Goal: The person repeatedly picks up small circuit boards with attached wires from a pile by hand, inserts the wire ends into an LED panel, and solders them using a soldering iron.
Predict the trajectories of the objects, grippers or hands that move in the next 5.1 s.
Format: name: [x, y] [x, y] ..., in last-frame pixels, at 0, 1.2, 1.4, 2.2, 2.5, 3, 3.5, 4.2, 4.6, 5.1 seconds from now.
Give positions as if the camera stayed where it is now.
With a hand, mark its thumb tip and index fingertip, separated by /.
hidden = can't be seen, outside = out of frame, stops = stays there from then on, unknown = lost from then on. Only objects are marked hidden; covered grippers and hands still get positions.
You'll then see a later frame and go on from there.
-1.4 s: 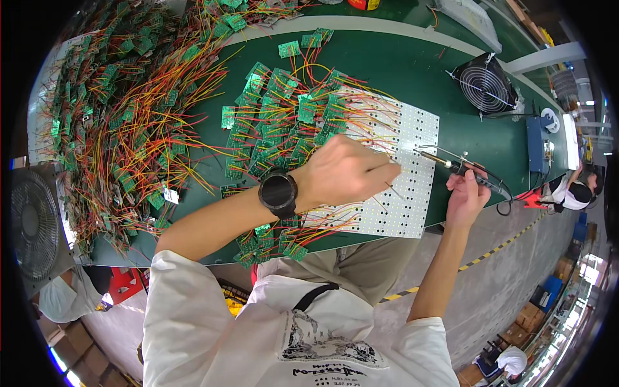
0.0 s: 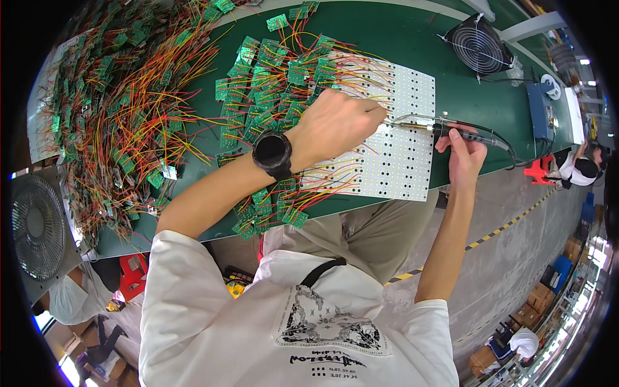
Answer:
small green circuit board with wires: hidden [371, 133] [356, 144] hidden hidden hidden hidden hidden hidden hidden
left hand: [372, 123]/[369, 118] [372, 153]/[382, 127] [355, 161]/[363, 144] [372, 126]/[374, 120] [375, 126]/[372, 120] [374, 126]/[370, 120] [373, 126]/[371, 120] [374, 128]/[377, 114] [233, 174]/[225, 167] [176, 171]/[162, 171]

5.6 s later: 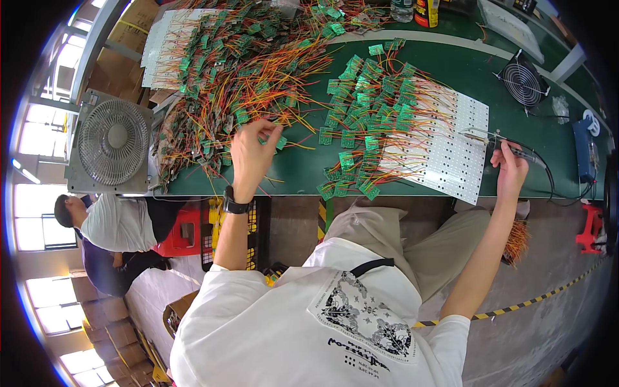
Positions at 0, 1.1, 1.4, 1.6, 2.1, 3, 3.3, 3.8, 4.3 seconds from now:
left hand: [280, 128]/[275, 130] [441, 143]/[443, 140] [437, 143]/[439, 140] [434, 142]/[437, 139] [434, 141]/[436, 140] [435, 140]/[436, 138] [443, 158]/[443, 143] [447, 155]/[438, 145] [438, 146]/[440, 142]

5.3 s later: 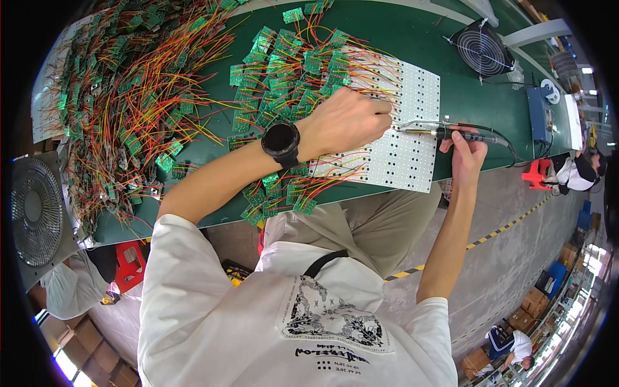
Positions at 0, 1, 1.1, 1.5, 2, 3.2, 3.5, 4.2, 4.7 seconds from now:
small green circuit board with wires: [180, 170] [175, 161] [175, 160] [173, 156] [174, 172] [381, 133] [382, 132] hidden hidden
left hand: [381, 130]/[381, 124] [397, 116]/[399, 99] [390, 100]/[390, 79] [181, 175]/[183, 161] [187, 182]/[181, 174] [389, 142]/[390, 137] [387, 129]/[392, 123] [393, 137]/[394, 132] [382, 139]/[378, 135]
right hand: [456, 133]/[453, 125] [464, 125]/[460, 118] stops

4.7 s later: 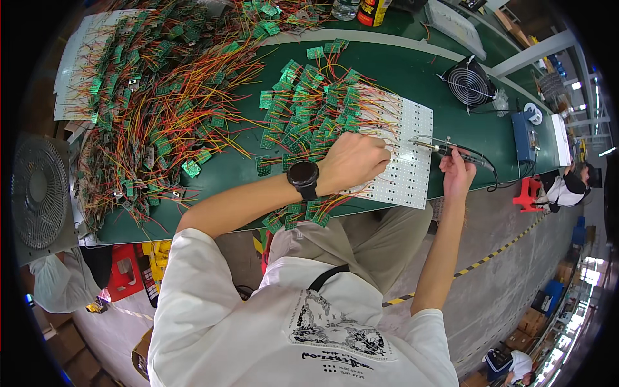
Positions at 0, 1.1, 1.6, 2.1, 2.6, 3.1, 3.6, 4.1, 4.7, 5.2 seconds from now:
soldering iron: [453, 153] [447, 165] stops
left hand: [385, 162]/[382, 159] [382, 159]/[380, 157] [383, 160]/[380, 158] [385, 159]/[381, 157] [395, 179]/[379, 171] [394, 168]/[385, 161] [389, 162]/[384, 157] stops
right hand: [455, 150]/[452, 145] [448, 164]/[447, 157] stops

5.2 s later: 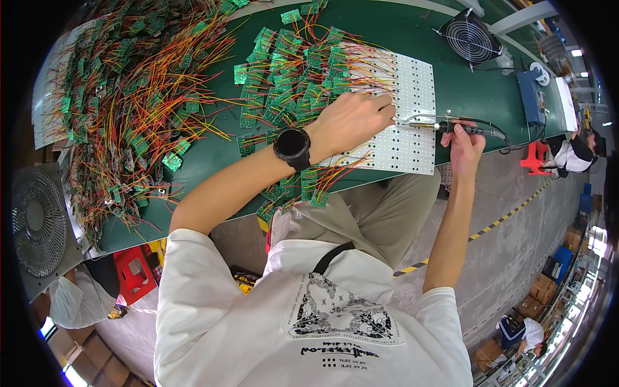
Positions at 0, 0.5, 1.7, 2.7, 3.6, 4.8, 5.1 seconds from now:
small green circuit board with wires: [172, 162] [172, 162] [166, 176] [177, 196] [384, 117] hidden hidden
left hand: [389, 123]/[381, 116] [395, 118]/[393, 99] [178, 166]/[165, 165] [172, 181]/[178, 175] [382, 111]/[387, 103] [376, 132]/[372, 130] [378, 133]/[372, 129]
right hand: [457, 127]/[455, 119] [460, 121]/[458, 115] [458, 115]/[454, 110] [461, 113]/[458, 108] [459, 121]/[456, 116] [453, 128]/[451, 120] [452, 128]/[450, 119]

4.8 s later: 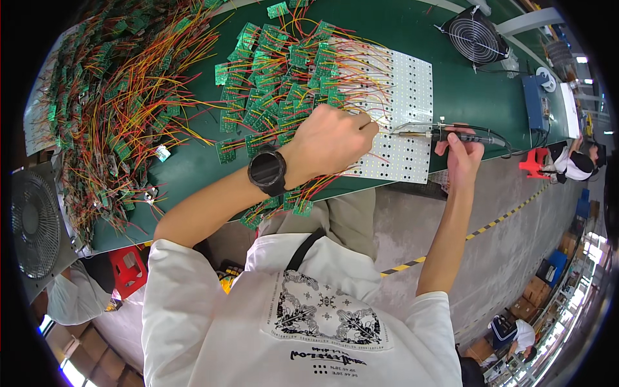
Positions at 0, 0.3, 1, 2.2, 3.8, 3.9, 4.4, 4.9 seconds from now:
left hand: [366, 138]/[360, 135] [368, 138]/[361, 134] [370, 138]/[363, 133] [368, 147]/[373, 138] [368, 138]/[367, 134] [368, 138]/[367, 134] [365, 138]/[365, 133] outside

